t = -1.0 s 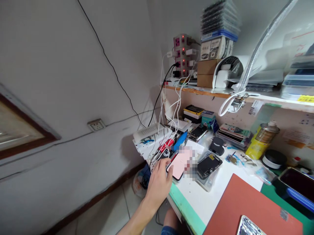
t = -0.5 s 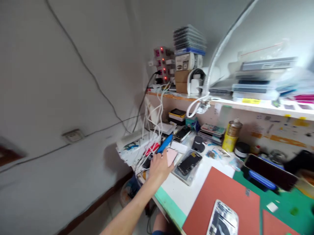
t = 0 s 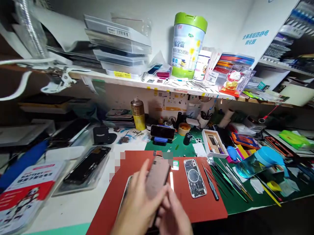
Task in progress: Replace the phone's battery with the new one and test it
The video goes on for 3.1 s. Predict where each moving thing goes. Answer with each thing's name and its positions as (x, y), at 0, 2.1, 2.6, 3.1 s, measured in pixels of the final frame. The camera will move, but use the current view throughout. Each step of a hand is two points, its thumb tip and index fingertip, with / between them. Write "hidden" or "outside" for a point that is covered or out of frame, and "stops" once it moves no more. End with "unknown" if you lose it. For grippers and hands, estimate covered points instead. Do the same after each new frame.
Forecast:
pink smartphone: (157, 181) (205, 130) (204, 135) (204, 135)
opened white phone chassis with black coil: (127, 191) (127, 191) (130, 197) (130, 216)
left hand: (169, 183)/(155, 162) (127, 221)/(112, 203) (133, 216)/(120, 192) (116, 205)/(133, 196)
right hand: (177, 190)/(163, 179) (203, 134)/(218, 136) (170, 203)/(171, 202) (143, 210)/(135, 217)

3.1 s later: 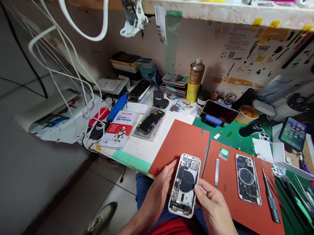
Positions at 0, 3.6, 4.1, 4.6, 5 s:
opened white phone chassis with black coil: (185, 185) (192, 179) (190, 177) (192, 180) (196, 182)
left hand: (172, 166)/(182, 161) (183, 158)/(198, 157) (182, 157)/(197, 156) (183, 157)/(201, 158) (186, 161)/(205, 162)
right hand: (195, 185)/(185, 181) (203, 194)/(209, 194) unknown

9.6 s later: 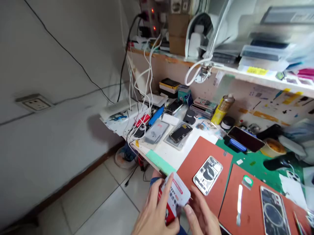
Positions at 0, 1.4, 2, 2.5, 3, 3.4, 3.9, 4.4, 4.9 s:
red and white battery box: (173, 196) outside outside outside outside outside outside outside outside
left hand: (169, 209)/(170, 175) outside outside outside outside/(173, 227) outside/(179, 234) outside outside outside
right hand: (186, 211)/(187, 193) outside outside outside/(194, 225) (207, 228)/(200, 220) outside/(210, 234) outside outside outside

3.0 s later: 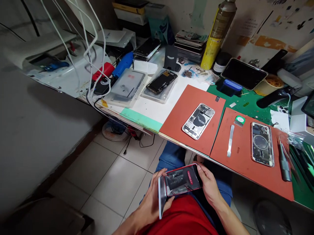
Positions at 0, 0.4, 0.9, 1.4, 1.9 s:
red and white battery box: (179, 184) (183, 184) (186, 185) (188, 189) (188, 190)
black replacement battery: (178, 181) (183, 181) (188, 180) (190, 182) (189, 184)
left hand: (170, 196)/(165, 172) (173, 195)/(172, 176) (177, 194)/(178, 178) (176, 194)/(182, 182) (175, 196)/(183, 185)
right hand: (198, 166)/(191, 162) (202, 173)/(200, 169) (203, 180)/(198, 181) (197, 180)/(192, 182) (192, 183)/(188, 191)

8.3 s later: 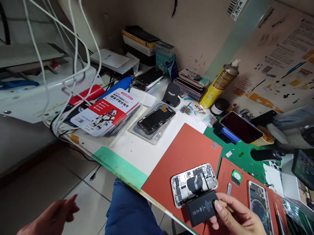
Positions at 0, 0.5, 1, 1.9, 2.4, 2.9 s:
opened white phone chassis with black coil: (194, 183) (194, 183) (195, 183) hidden hidden (191, 193)
black replacement battery: hidden (200, 198) (194, 190) hidden hidden (197, 198)

